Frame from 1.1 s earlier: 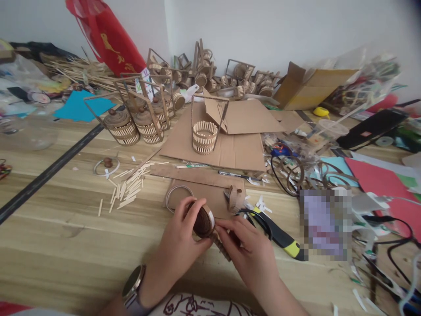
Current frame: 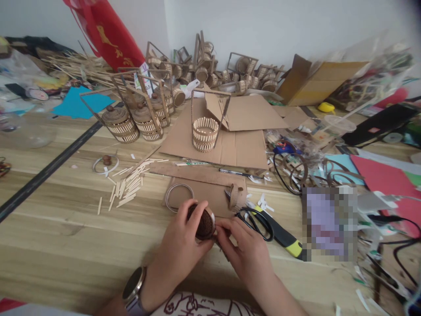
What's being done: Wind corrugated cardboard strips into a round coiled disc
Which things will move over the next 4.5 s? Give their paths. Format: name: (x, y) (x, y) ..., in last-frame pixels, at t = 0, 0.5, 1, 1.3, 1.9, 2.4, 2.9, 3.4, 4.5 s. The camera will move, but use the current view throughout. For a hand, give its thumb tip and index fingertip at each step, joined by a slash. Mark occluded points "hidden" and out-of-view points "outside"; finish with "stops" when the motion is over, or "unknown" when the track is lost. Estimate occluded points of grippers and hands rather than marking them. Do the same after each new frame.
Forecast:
coiled cardboard disc: (203, 222) (202, 220) (204, 224) (202, 222) (204, 224) (208, 229) (208, 227) (215, 234) (222, 249)
left hand: (201, 230)/(207, 203) (199, 227)/(204, 201) (199, 230)/(206, 204) (199, 229)/(205, 203) (198, 230)/(206, 204) (201, 237)/(211, 208) (205, 237)/(209, 205) (210, 243)/(220, 213) (221, 258)/(229, 228)
right hand: (221, 226)/(214, 229) (220, 228)/(212, 230) (221, 229)/(216, 236) (222, 229)/(215, 234) (223, 227)/(218, 235) (281, 203)/(281, 207) (244, 243)/(243, 232) (233, 237)/(230, 243) (244, 244)/(245, 236)

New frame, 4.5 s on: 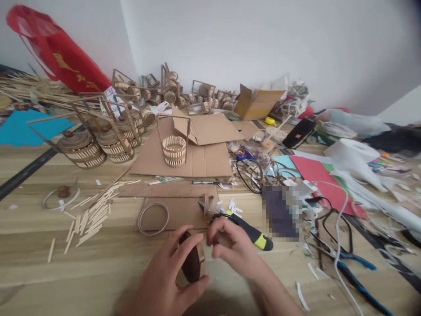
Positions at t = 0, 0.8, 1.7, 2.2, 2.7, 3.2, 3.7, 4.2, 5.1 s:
coiled cardboard disc: (193, 258) (146, 260) (112, 250) (90, 235) (94, 236) stops
thin tape ring: (153, 219) (153, 219) (153, 219) (153, 219) (156, 216) (149, 184) (125, 176) stops
curled brown paper strip: (209, 206) (209, 206) (207, 205) (209, 205) (218, 204) (238, 182) (238, 186) (238, 186) hidden
black scissors: (220, 219) (220, 219) (220, 219) (216, 225) (228, 217) (233, 225) (234, 235) (244, 249) (247, 250)
black and yellow utility knife: (250, 231) (250, 231) (250, 231) (250, 231) (250, 231) (250, 231) (242, 220) (247, 219) hidden
pen: (205, 183) (205, 183) (205, 183) (205, 183) (205, 183) (205, 183) (205, 183) (205, 183) (238, 210)
left hand: (196, 269)/(200, 236) (155, 262)/(158, 235) (115, 255)/(125, 231) (137, 240)/(133, 216) (159, 229)/(157, 221) (155, 199)/(148, 187) (165, 231)/(170, 218) (161, 209)/(163, 209) (162, 194)/(166, 191)
right hand: (212, 247)/(215, 240) (276, 215)/(272, 209) (211, 191)/(211, 186) (215, 226)/(213, 204) (223, 218)/(223, 203) (243, 197)/(245, 184) (248, 247)/(234, 220) (249, 243)/(240, 226) (239, 207)/(232, 203)

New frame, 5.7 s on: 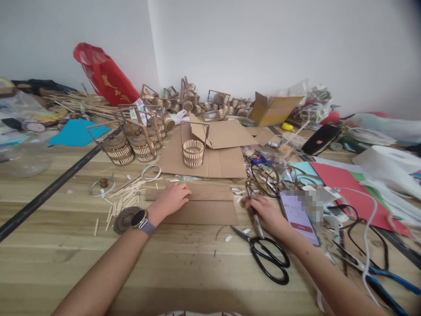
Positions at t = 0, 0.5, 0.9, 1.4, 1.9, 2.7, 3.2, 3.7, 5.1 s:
black scissors: (262, 249) (262, 249) (260, 256) (270, 264) (252, 249) stops
black and yellow utility knife: hidden (276, 222) (271, 216) (266, 209) (271, 219) stops
pen: (255, 213) (236, 218) (246, 216) (260, 231) (237, 212) (241, 213) (248, 215) stops
long narrow cardboard piece: (194, 191) (194, 202) (198, 198) (198, 199) (198, 205) (201, 208) stops
rectangular cardboard sheet: (199, 210) (199, 210) (203, 209) (196, 194) stops
left hand: (187, 198)/(190, 197) (178, 221)/(183, 202) (183, 217)/(187, 199) (183, 217)/(187, 201) (174, 211)/(182, 208) (173, 214)/(182, 210) (176, 216)/(185, 214) (166, 215)/(178, 211) (165, 218)/(177, 216)
right hand: (254, 209)/(247, 212) (232, 221)/(230, 216) (240, 221)/(241, 215) (261, 225)/(256, 222) (239, 211)/(232, 212) (243, 212)/(233, 209) (249, 212)/(240, 214) (246, 213)/(238, 216) (244, 212)/(239, 216)

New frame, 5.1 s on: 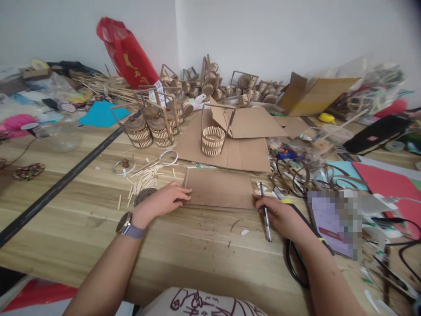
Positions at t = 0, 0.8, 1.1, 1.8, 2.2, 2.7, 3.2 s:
pen: (266, 212) (265, 212) (265, 212) (263, 212) (265, 210) (259, 204) (248, 207)
left hand: (180, 203)/(191, 202) (180, 202)/(191, 201) (181, 202)/(191, 201) (202, 199)/(220, 202) (206, 198)/(227, 202) (206, 198)/(234, 202) (208, 198)/(233, 203)
right hand: (264, 209)/(257, 212) (264, 208)/(257, 211) (263, 208)/(256, 211) (262, 208)/(253, 210) (262, 206)/(254, 204) (238, 204)/(236, 204) (230, 207)/(227, 207)

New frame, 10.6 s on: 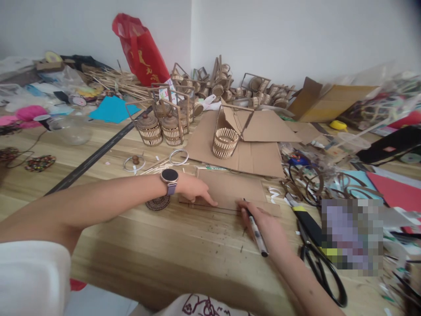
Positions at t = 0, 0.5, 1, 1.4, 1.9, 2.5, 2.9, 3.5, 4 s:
black scissors: (318, 263) (318, 263) (318, 263) (318, 263) (318, 263) (318, 263) (318, 263) (336, 275) (342, 278)
pen: (255, 228) (219, 213) (211, 210) (208, 209) (213, 208) (224, 204) (242, 185) (244, 180) (244, 180)
long narrow cardboard piece: (230, 205) (230, 205) (230, 205) (230, 205) (230, 205) (230, 205) (229, 203) (228, 190) (229, 182)
rectangular cardboard sheet: (232, 188) (232, 188) (232, 188) (232, 188) (232, 188) (232, 188) (232, 188) (232, 188) (240, 202)
right hand: (246, 212)/(237, 205) (201, 210)/(198, 209) (196, 207)/(193, 207) (195, 207)/(191, 206) (197, 206)/(194, 207) (208, 206)/(205, 210) (254, 189)/(250, 187) (309, 233)/(306, 231) (308, 242)/(305, 241)

